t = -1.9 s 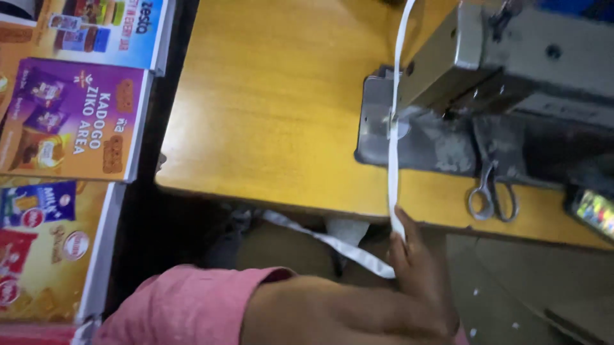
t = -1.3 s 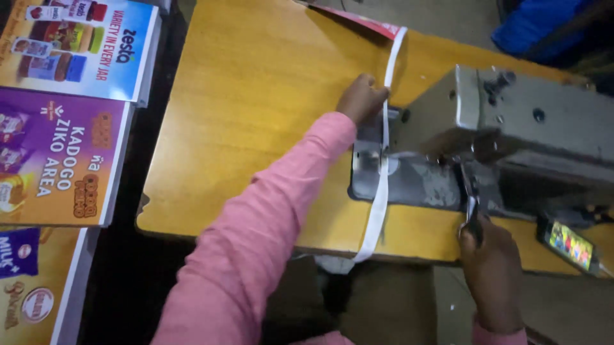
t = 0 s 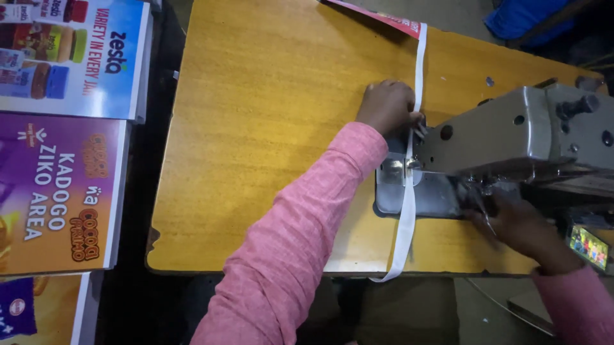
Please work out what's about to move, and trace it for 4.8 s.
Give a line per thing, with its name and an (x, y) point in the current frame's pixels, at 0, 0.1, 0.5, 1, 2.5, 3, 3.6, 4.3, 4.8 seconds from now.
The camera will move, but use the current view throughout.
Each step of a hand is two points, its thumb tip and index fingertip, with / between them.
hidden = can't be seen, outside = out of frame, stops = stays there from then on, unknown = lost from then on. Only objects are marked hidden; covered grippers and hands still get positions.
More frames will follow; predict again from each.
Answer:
metal scissors: (472, 196) (476, 195) (469, 180) (469, 182) (500, 198) (526, 211) stops
long white ribbon: (407, 216) (407, 214) (405, 214) (404, 212) (403, 218) (387, 228) (385, 236) (396, 228) (394, 239)
left hand: (419, 116)/(409, 113) (422, 119)/(411, 113) (420, 118)/(410, 113) (419, 115)/(408, 115) (395, 65)/(360, 31) (426, 229)/(407, 222) (405, 305)/(406, 304) (422, 254)/(418, 239) (431, 243)/(427, 210)
right hand: (469, 216)/(474, 216) (472, 208)/(465, 189) (497, 179)/(491, 166) (467, 191)/(459, 180) (501, 213)/(499, 184) (489, 290)/(484, 271) (437, 295)/(429, 265) (430, 287)/(433, 254) (420, 294)/(425, 262)

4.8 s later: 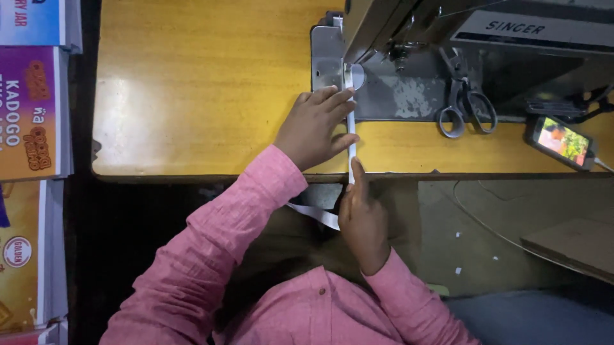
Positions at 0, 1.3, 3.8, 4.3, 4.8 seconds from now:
left hand: (358, 138)/(353, 107) (362, 147)/(352, 118) outside outside outside
right hand: (350, 190)/(353, 159) (354, 190)/(352, 160) (359, 199)/(358, 176) unknown

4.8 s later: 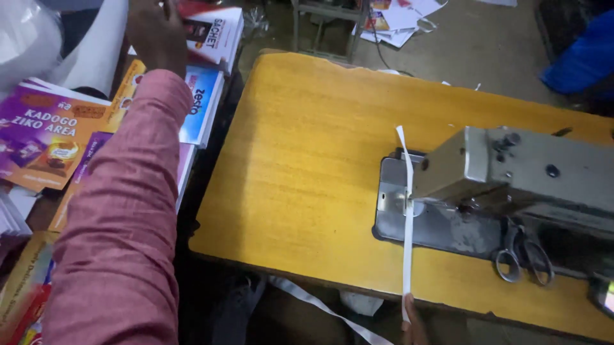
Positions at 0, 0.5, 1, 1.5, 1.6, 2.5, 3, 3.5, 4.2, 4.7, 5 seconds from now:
long white ribbon: (410, 277) (411, 280) (417, 317) (414, 310) (416, 310) (413, 302) (415, 283) (411, 270) (415, 254) (415, 296) (417, 291)
red tomato paste sachet flyer: (182, 14) (328, 217) (362, 272) (359, 255) (360, 255) (359, 236) (362, 218) (362, 193) (363, 179) (367, 183) (368, 183)
left hand: (178, 5)/(177, 15) (371, 257)/(367, 257) (410, 336)/(406, 324) (409, 286)/(419, 262) (410, 282)/(428, 259) (421, 280)/(415, 249) (412, 283)/(413, 264) (398, 254)/(410, 253) (402, 240)/(408, 236) (424, 257)/(418, 244) (429, 269)/(418, 245)

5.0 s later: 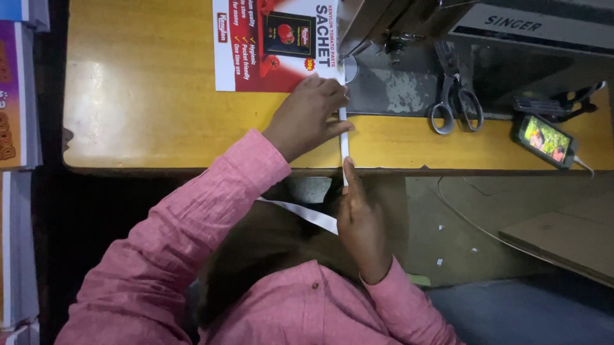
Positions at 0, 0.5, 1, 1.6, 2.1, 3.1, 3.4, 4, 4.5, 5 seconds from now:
long white ribbon: (344, 151) (345, 153) (345, 158) (340, 160) (338, 152) (341, 159) (342, 165) (347, 184) stops
red tomato paste sachet flyer: (276, 34) (275, 17) stops
blue and orange Zesta flyer: outside outside outside outside outside outside (226, 154) (284, 161) (285, 163) (285, 155)
left hand: (357, 128)/(346, 107) (354, 163)/(344, 136) (353, 146)/(344, 119) (349, 134)/(340, 110) (298, 106)/(299, 71) (52, 9)/(55, 14) (293, 161)/(287, 155) (340, 184)/(336, 166) (345, 167)/(338, 140) (345, 158)/(341, 133)
right hand: (346, 195)/(344, 156) (346, 201)/(345, 169) (346, 193)/(345, 162) (340, 202)/(337, 174) (344, 208)/(343, 180) (345, 210)/(345, 184) stops

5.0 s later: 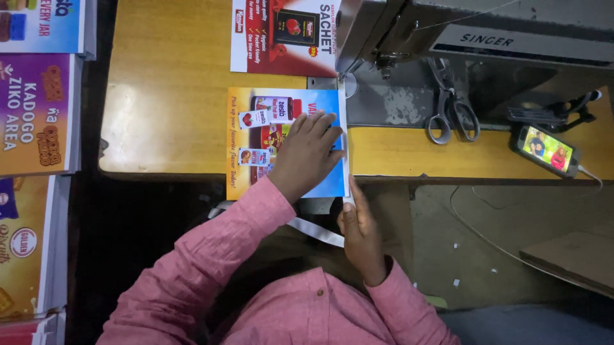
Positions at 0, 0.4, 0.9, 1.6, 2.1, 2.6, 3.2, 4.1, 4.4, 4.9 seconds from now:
long white ribbon: (346, 177) (345, 175) (344, 175) (343, 164) (344, 147) (341, 118) (342, 159) (343, 150) (341, 153) (340, 155)
blue and orange Zesta flyer: (286, 143) (285, 139) (284, 136) (283, 112) (282, 82) (282, 61) (282, 59) stops
purple and orange Kadogo flyer: (31, 113) (31, 113) (31, 113) (31, 113) (31, 113) (31, 113) (31, 113) (31, 113) (18, 111) (9, 113)
left hand: (346, 155)/(341, 132) (346, 153)/(343, 124) (351, 158)/(345, 129) (346, 148)/(344, 126) (334, 135)/(340, 132) (335, 114)/(337, 111) (351, 133)/(341, 121) (117, 93)/(78, 77) (88, 144)/(61, 138) (60, 123)/(65, 124)
right hand: (349, 206)/(349, 178) (349, 205)/(349, 175) (345, 212)/(341, 178) (345, 192)/(342, 161) (345, 155)/(339, 138) (345, 130)/(340, 121) (347, 193)/(344, 167) (344, 204)/(344, 178) stops

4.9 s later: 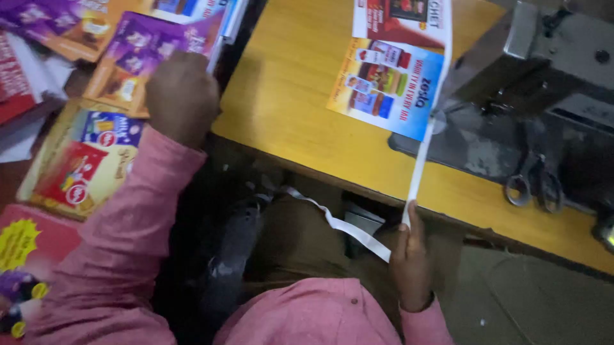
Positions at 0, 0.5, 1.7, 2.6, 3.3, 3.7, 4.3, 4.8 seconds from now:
long white ribbon: (415, 182) (422, 189) (419, 209) (418, 192) (426, 164) (427, 163) (417, 194) (415, 194)
purple and orange Kadogo flyer: (153, 65) (351, 165) (352, 181) (352, 175) (354, 153) (358, 142) (362, 140) (363, 138)
left hand: (204, 82)/(206, 84) (404, 210)/(399, 204) (413, 187)/(425, 166) (423, 186)/(425, 162) (427, 160)/(426, 140) (430, 149)/(430, 128) (432, 169)/(423, 148) (424, 174)/(424, 151)
right hand: (406, 229)/(414, 205) (419, 222)/(422, 201) (417, 228)/(422, 204) (413, 222)/(416, 195) (419, 187)/(418, 167) (426, 178)/(422, 161) (413, 217)/(423, 194) (408, 231)/(417, 198)

